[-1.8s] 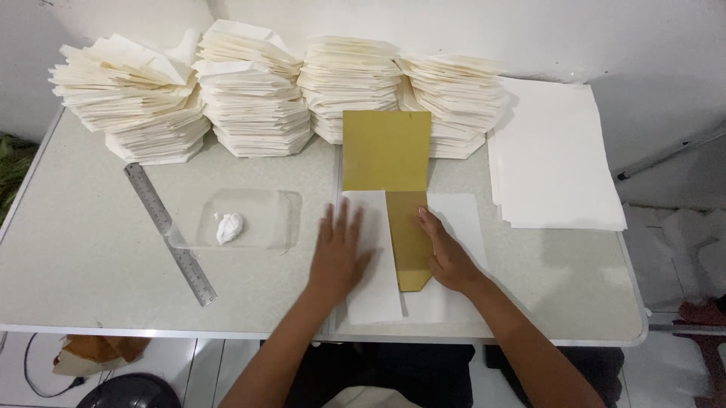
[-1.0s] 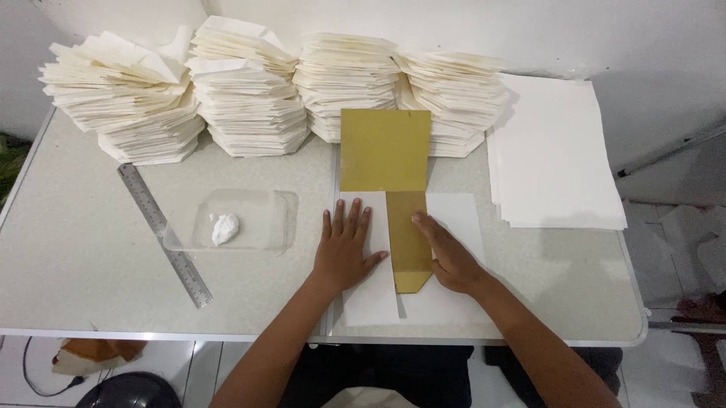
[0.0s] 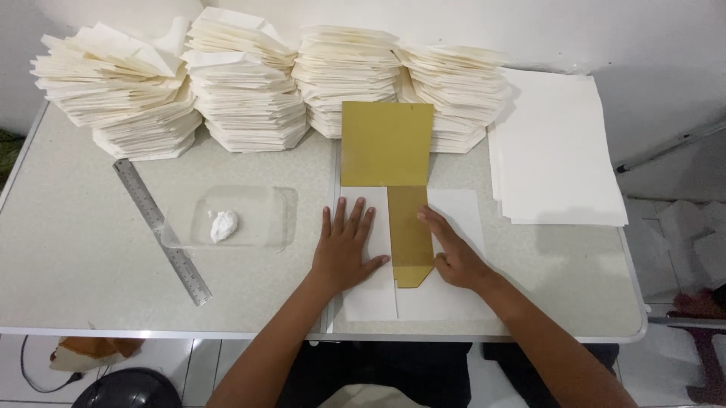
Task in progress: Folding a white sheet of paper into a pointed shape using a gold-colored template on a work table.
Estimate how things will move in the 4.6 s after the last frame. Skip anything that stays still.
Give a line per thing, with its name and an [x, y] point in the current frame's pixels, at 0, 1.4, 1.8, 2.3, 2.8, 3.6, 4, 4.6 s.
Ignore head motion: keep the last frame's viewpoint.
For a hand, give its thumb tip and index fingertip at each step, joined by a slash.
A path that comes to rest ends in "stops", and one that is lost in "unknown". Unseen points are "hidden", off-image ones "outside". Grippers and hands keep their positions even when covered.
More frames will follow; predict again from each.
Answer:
left hand: [389, 257]/[373, 210] [405, 272]/[393, 228] [398, 295]/[395, 253] [364, 260]/[374, 245] [382, 236]/[374, 208] stops
right hand: [440, 253]/[418, 214] [431, 246]/[410, 206] [388, 234]/[377, 199] [389, 233]/[378, 200] [393, 231]/[426, 184] [448, 243]/[502, 194] [462, 246]/[510, 205] [452, 235]/[496, 165]

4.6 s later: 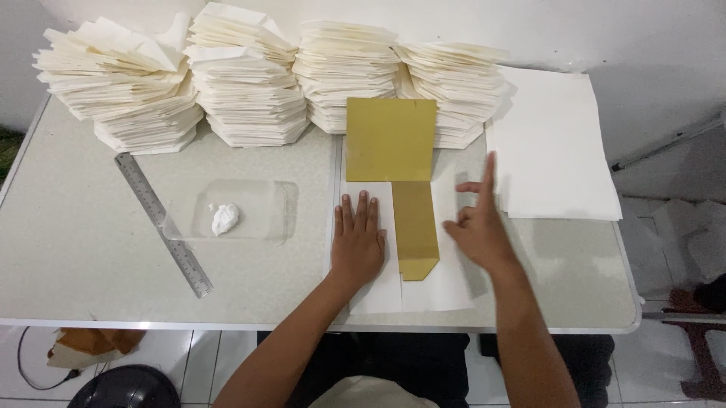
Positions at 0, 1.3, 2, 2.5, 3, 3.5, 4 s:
left hand: [381, 230]/[374, 202] [383, 228]/[374, 203] [387, 231]/[386, 202] [386, 232]/[385, 205] [386, 232]/[384, 204] [394, 234]/[378, 202] [401, 239]/[386, 203]
right hand: [451, 227]/[494, 158] [391, 238]/[406, 187] [406, 235]/[429, 184] [441, 270]/[466, 226] [447, 289]/[464, 239] [405, 203]/[425, 158] [416, 219]/[436, 173]

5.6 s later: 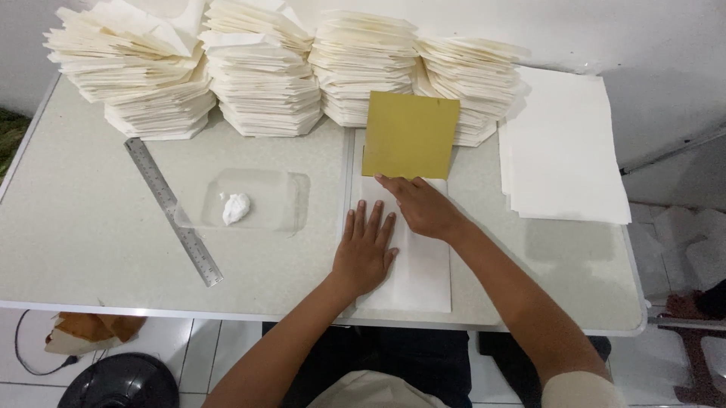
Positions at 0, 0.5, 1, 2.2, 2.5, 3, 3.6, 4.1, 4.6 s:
left hand: [396, 247]/[392, 217] [388, 247]/[391, 216] [385, 249]/[390, 215] [384, 234]/[372, 206] [385, 236]/[383, 200] [393, 232]/[391, 197] [386, 231]/[382, 201] stops
right hand: [400, 199]/[378, 181] [387, 206]/[368, 193] [427, 236]/[404, 187] [385, 231]/[392, 187] [253, 241]/[249, 185] [266, 229]/[260, 169] [412, 215]/[411, 190] [393, 209]/[406, 183] [394, 241]/[406, 213]

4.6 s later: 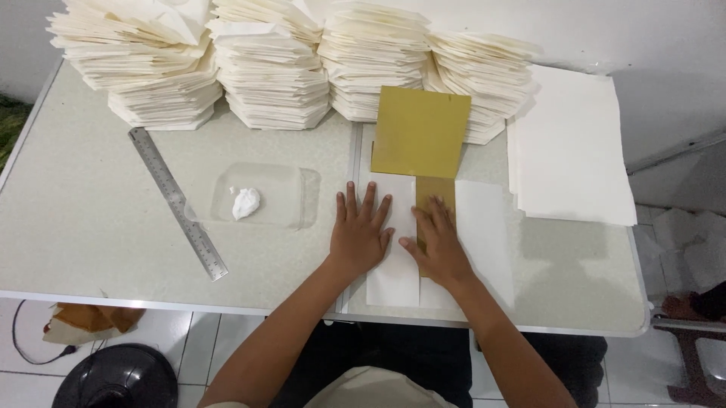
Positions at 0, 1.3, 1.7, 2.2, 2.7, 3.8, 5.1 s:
right hand: [400, 238]/[411, 210] [394, 216]/[412, 182] [398, 241]/[411, 203] [398, 208]/[411, 172] [398, 220]/[413, 184] [403, 243]/[408, 206] [409, 265]/[423, 230]

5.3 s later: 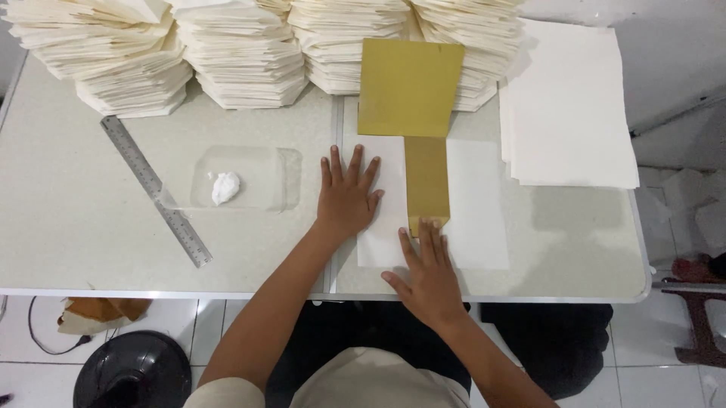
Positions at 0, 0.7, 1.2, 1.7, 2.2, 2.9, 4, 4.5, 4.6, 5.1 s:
left hand: [380, 190]/[376, 160] [382, 191]/[376, 158] [382, 190]/[376, 157] [382, 191]/[376, 158] [382, 191]/[376, 158] [382, 192]/[377, 158] [382, 191]/[376, 158] [392, 201]/[377, 160] [397, 208]/[377, 159] [401, 222]/[378, 159]
right hand: [383, 273]/[401, 230] [388, 275]/[405, 239] [389, 301]/[403, 264] [388, 312]/[404, 262] [382, 302]/[406, 250] [383, 280]/[408, 240] [380, 292]/[410, 245] [418, 258]/[433, 227] [449, 231]/[486, 194] [463, 197]/[519, 171]

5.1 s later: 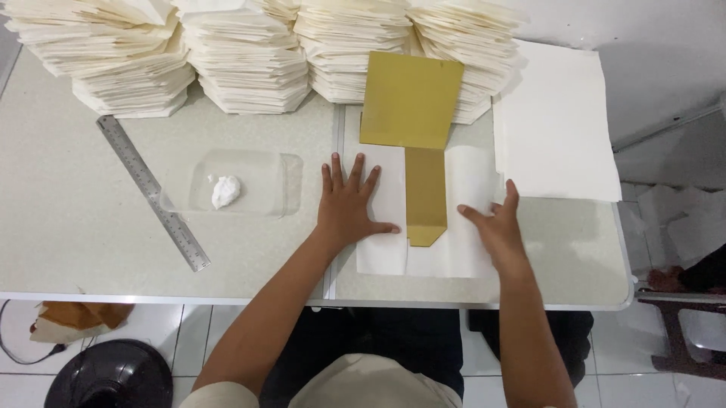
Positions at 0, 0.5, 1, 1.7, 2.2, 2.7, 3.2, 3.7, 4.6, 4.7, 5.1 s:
white sheet of paper: [411, 211] [401, 209] [401, 210] [402, 210] [400, 209] [401, 209] [400, 213] [398, 218] [396, 210] stops
left hand: [401, 230]/[378, 168] [400, 231]/[377, 168] [397, 232]/[377, 167] [401, 225]/[377, 168] [401, 227]/[376, 168] [400, 226]/[377, 167] [393, 211]/[377, 169] [378, 255]/[374, 177] [395, 202]/[372, 164] [392, 200]/[375, 165] [391, 206]/[372, 166]
right hand: [461, 207]/[513, 183] [426, 200]/[439, 147] [405, 206]/[406, 159] [404, 218]/[414, 167] [394, 156]/[458, 108] [396, 194]/[447, 142] [384, 266]/[424, 196] [403, 229]/[435, 187] [398, 203]/[429, 157] [401, 201]/[431, 155] [265, 222]/[262, 169]

